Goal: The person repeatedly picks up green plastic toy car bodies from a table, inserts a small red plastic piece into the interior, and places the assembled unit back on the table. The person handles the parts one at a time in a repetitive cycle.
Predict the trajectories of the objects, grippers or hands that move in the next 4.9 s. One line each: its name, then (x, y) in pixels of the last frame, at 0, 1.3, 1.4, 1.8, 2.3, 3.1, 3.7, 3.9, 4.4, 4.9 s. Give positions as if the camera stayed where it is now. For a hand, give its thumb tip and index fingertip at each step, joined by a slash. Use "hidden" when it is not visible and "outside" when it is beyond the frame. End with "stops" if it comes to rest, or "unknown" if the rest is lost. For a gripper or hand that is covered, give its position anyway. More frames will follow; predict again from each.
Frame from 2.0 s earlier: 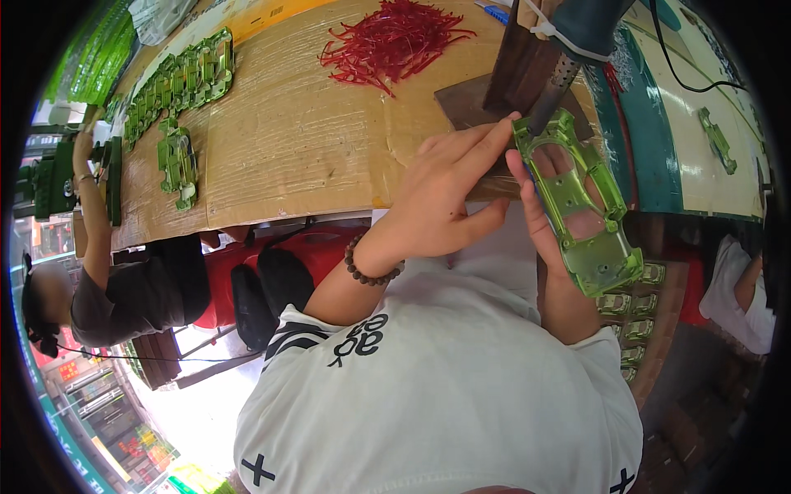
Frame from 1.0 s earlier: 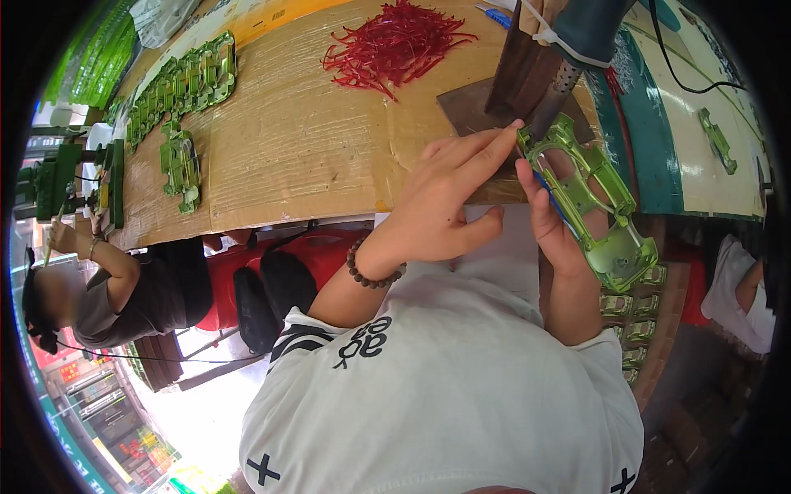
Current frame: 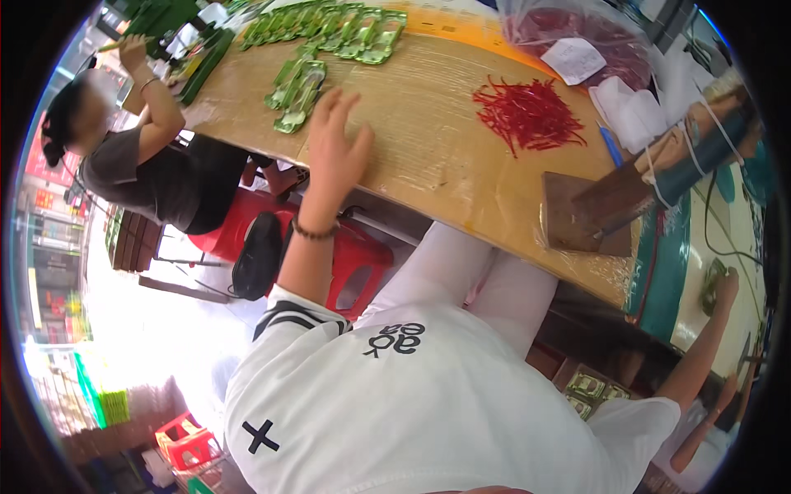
green toy car body: (300, 99) (365, 150) (368, 154) (433, 225) (461, 240) (475, 243) (471, 238) (467, 240) (480, 241) (585, 279)
thin red plastic strip: hidden hidden hidden (467, 209) (495, 234) (513, 240) hidden hidden hidden hidden
left hand: (363, 126)/(352, 94) (384, 180)/(382, 150) (387, 188)/(383, 158) (418, 256)/(447, 236) (453, 279)/(475, 253) (462, 299)/(480, 269) (463, 290)/(479, 258) (458, 288)/(475, 261) (471, 302)/(490, 252) (543, 225)/(554, 196)
right hand: (723, 273)/(730, 266) (474, 166)/(469, 155) (477, 165)/(470, 151) (484, 210)/(476, 188) (499, 235)/(502, 216) (488, 263)/(518, 234) (486, 256)/(507, 232) (476, 260)/(504, 230) (489, 261)/(520, 223) (593, 243)/(568, 226)

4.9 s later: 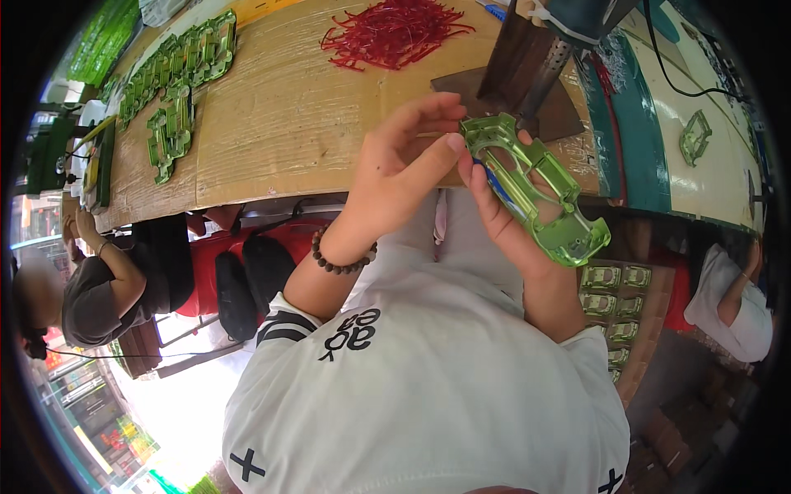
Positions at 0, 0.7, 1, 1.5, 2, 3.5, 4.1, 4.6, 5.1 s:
green toy car body: (534, 188) (561, 192) (567, 193) (569, 188) (565, 189) (673, 115) (693, 144) stops
green toy car body: (180, 121) (180, 121) (180, 121) (180, 121) (180, 121) (180, 121) (188, 110) (247, 97) (235, 114)
green toy car body: (161, 146) (161, 146) (161, 146) (161, 146) (161, 146) (161, 146) (161, 146) (193, 121) (206, 123)
left hand: (452, 145)/(455, 104) (454, 180)/(489, 121) (465, 191)/(500, 125) (483, 201)/(507, 116) unknown
right hand: (533, 138)/(491, 130) (544, 133)/(516, 118) (548, 137)/(518, 120) (561, 131)/(526, 118) (566, 129)/(531, 115) (677, 98)/(680, 101) (624, 202)/(620, 199) (363, 84)/(358, 80) (371, 66)/(367, 61)

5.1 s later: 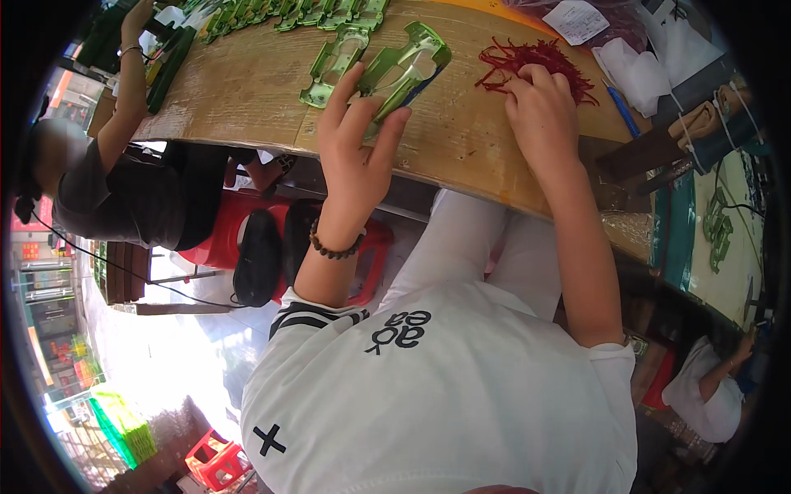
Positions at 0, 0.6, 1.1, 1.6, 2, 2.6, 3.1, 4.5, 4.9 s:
green toy car body: (403, 74) (461, 147) (512, 181) (527, 188) (532, 192) (552, 205) (647, 239) (649, 247) (640, 250)
thin red plastic strip: hidden (526, 114) (574, 165) (562, 175) hidden hidden hidden hidden hidden
left hand: (405, 113)/(388, 102) (438, 191)/(441, 179) (485, 220)/(482, 211) (493, 227)/(489, 215) (499, 239)/(494, 222) (523, 273)/(516, 232) (593, 231)/(594, 168) (600, 241)/(610, 183) (600, 248)/(617, 179)
right hand: (519, 96)/(516, 90) (539, 124)/(541, 109) (576, 158)/(579, 132) (566, 183)/(573, 151) (536, 203)/(582, 170) (545, 231)/(586, 183) (626, 218)/(614, 193) (644, 218)/(631, 195) unknown

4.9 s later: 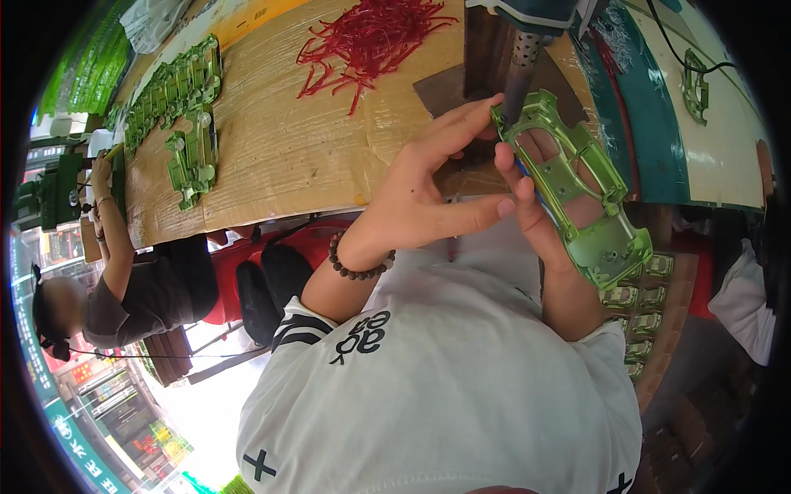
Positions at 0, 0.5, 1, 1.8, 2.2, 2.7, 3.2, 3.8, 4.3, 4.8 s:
green toy car body: (571, 189) (574, 196) (571, 195) (726, 144) (708, 111) stops
green toy car body: (203, 151) (203, 151) (203, 151) (203, 151) (203, 134) (230, 138) (280, 196) (328, 224) (338, 219) (359, 306)
thin red plastic strip: hidden hidden hidden hidden hidden hidden hidden (337, 205) (351, 188) (401, 324)
left hand: (500, 211)/(498, 106) (501, 219)/(501, 112) (497, 216)/(498, 106) (233, 171)/(206, 153) (221, 140)/(183, 132) (247, 146)/(208, 139) (309, 224)/(266, 180) (372, 258)/(334, 186) (385, 259)/(339, 184) (324, 274)/(422, 301)

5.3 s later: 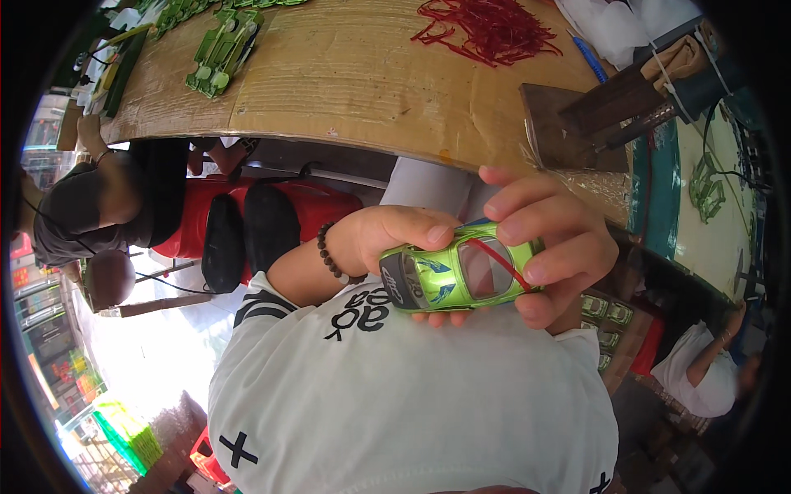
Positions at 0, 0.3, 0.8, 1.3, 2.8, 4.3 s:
green toy car body: (461, 268) (465, 271) (472, 275) (472, 272) (476, 248) (613, 205)
thin red plastic strip: (501, 259) (510, 260) (502, 258) hidden (517, 233) hidden
left hand: (444, 221)/(479, 294) (464, 215)/(483, 293) (464, 245)/(488, 283) (446, 257)/(482, 290) (463, 267)/(481, 248) (554, 199)/(571, 131)
right hand: (511, 293)/(532, 262) (526, 286)/(543, 263) (521, 307)/(517, 273) (532, 314)/(552, 268) (505, 287)/(535, 234) (600, 171)/(580, 144)

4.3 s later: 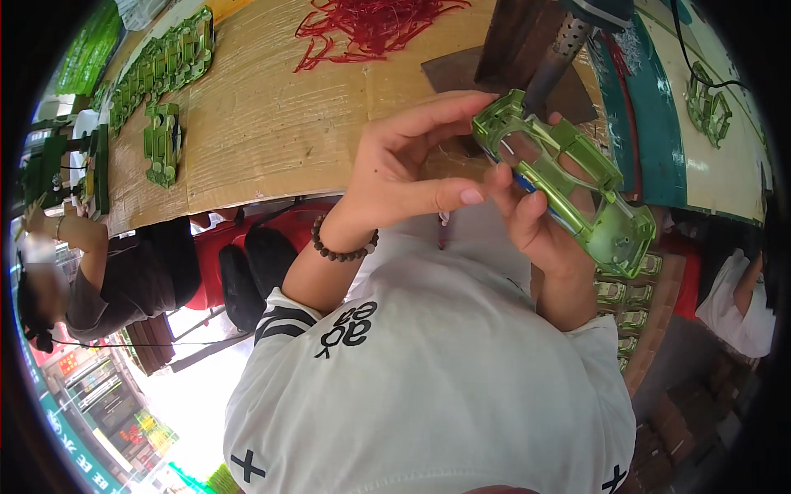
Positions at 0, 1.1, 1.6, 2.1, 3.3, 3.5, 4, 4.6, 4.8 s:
green toy car body: (564, 180) (584, 187) (585, 181) (588, 184) (643, 201) (686, 118) hidden hidden hidden
green toy car body: (169, 144) (169, 144) (169, 144) (169, 144) (169, 144) (169, 144) (169, 144) (193, 121) (237, 101)
left hand: (477, 197)/(484, 100) (484, 234)/(509, 106) (506, 212)/(517, 91) (509, 216)/(524, 93) (412, 202)/(378, 92) (332, 199)/(306, 101) (229, 176)/(198, 159) (207, 126)/(174, 106) (252, 119)/(220, 78)
right hand: (555, 129)/(508, 109) (573, 123)/(529, 107) (594, 118)/(549, 100) (596, 119)/(541, 102) (660, 175)/(625, 140) (694, 107)/(691, 96) (689, 70)/(693, 74) (610, 231)/(621, 211) (361, 102)/(340, 76)

